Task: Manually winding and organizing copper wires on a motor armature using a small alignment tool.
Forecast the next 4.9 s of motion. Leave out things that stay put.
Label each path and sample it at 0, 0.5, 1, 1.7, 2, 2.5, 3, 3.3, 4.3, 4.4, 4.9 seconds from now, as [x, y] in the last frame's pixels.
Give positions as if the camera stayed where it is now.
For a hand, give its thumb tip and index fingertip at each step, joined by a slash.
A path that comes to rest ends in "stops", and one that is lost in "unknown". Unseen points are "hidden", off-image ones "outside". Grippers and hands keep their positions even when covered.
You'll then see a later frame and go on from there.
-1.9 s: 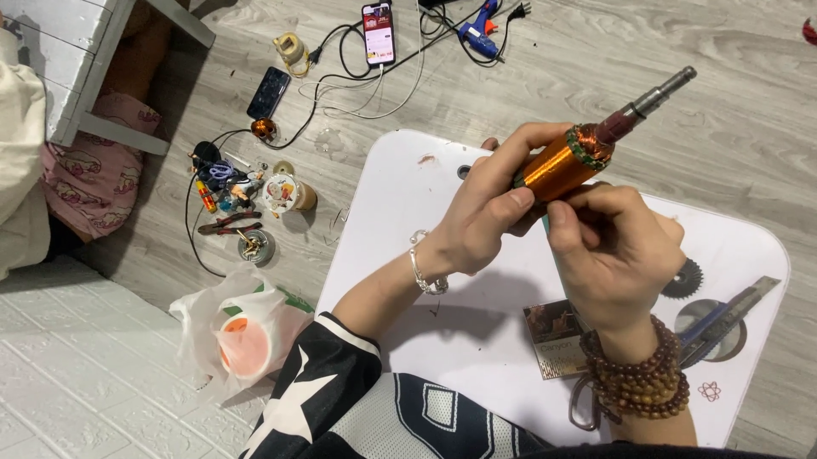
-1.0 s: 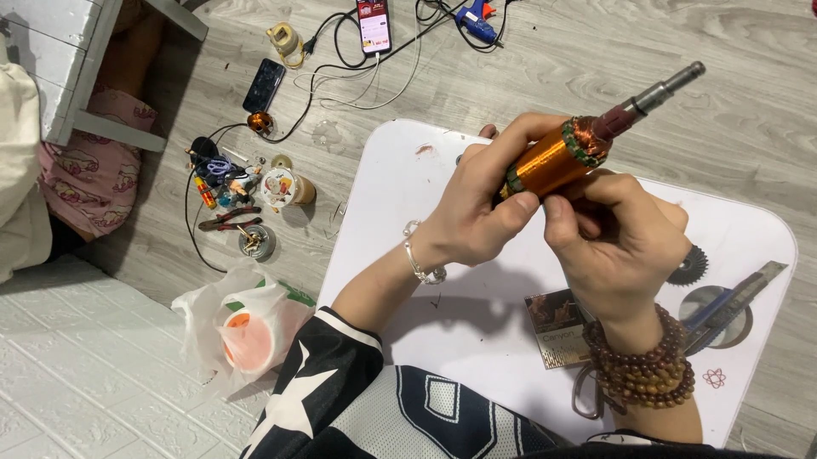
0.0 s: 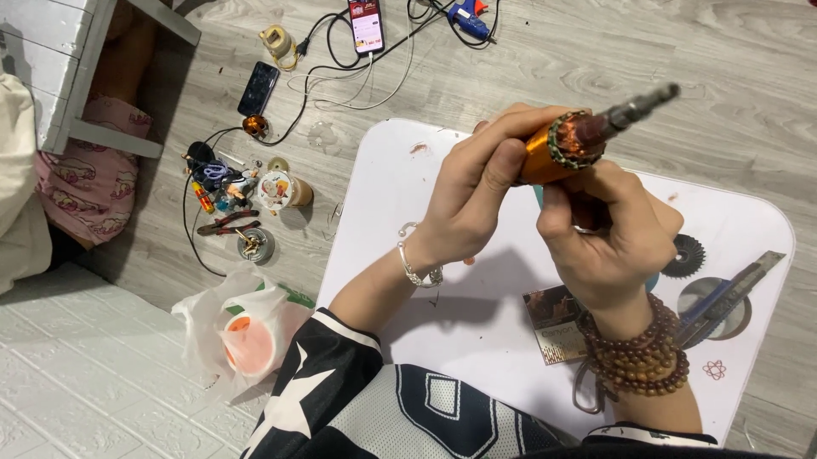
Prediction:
left hand: [521, 147]/[570, 115] [533, 170]/[562, 118] [513, 200]/[561, 115] [526, 198]/[571, 117] [513, 204]/[574, 111] [535, 191]/[571, 130] [515, 161]/[565, 118] [548, 185]/[578, 131] [515, 149]/[587, 138] [517, 152]/[583, 91] [523, 141]/[539, 94]
right hand: [550, 183]/[571, 156] [555, 187]/[572, 187] [563, 188]/[573, 184] [569, 191]/[584, 190] [572, 191]/[587, 184] [562, 195]/[575, 188] [555, 192]/[565, 179] [556, 196]/[571, 187] [551, 187]/[579, 181] [546, 183]/[574, 154] [546, 176]/[549, 160]

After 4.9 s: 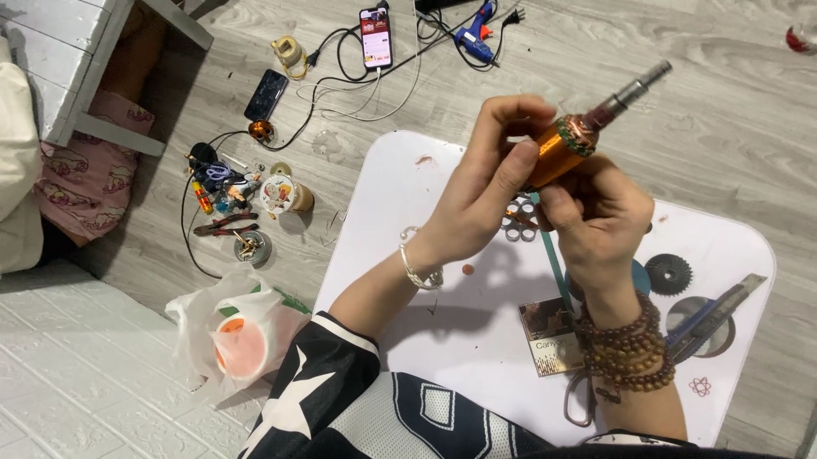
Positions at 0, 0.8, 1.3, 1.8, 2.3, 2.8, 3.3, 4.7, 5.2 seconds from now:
copper-wound motor armature: [559, 149] [568, 134] [575, 137] [581, 148] [575, 152] [572, 150] [572, 160] [566, 162] [562, 163]
left hand: [533, 151]/[549, 109] [556, 170]/[554, 111] [558, 172]/[548, 121] [544, 166]/[564, 142] [542, 184]/[568, 135] [544, 184]/[561, 130] [534, 192]/[567, 140] [542, 198]/[566, 143] [539, 207]/[568, 146]
right hand: [550, 186]/[552, 172] [566, 171]/[570, 157] [571, 184]/[578, 165] [570, 191]/[576, 200] [563, 199]/[573, 204] [572, 204]/[579, 208] [565, 207]/[578, 212] [565, 208]/[577, 208] [555, 206]/[570, 209]

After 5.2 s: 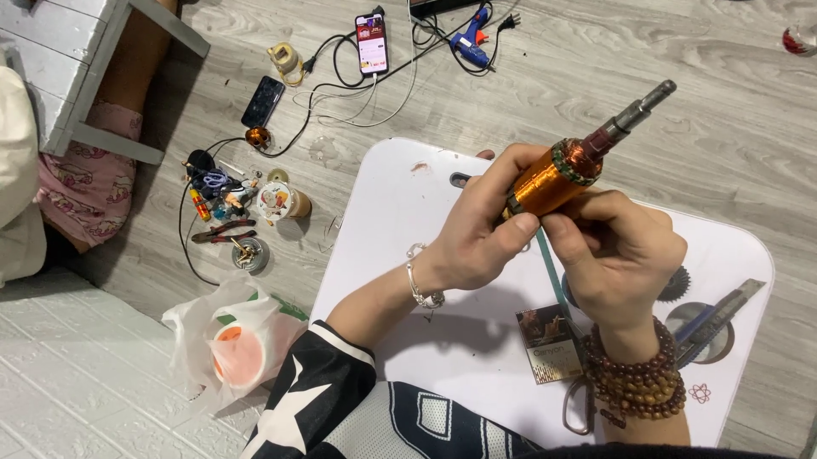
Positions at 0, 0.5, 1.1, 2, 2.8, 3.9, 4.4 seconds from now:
copper-wound motor armature: [555, 179] [564, 181] [565, 172] [569, 166] [557, 166] [556, 176] [552, 176]
left hand: [533, 223]/[562, 160] [542, 204]/[576, 172] [537, 209]/[566, 138] [548, 190]/[560, 139] [531, 205]/[556, 137] [521, 214]/[555, 143] [531, 219]/[559, 144]

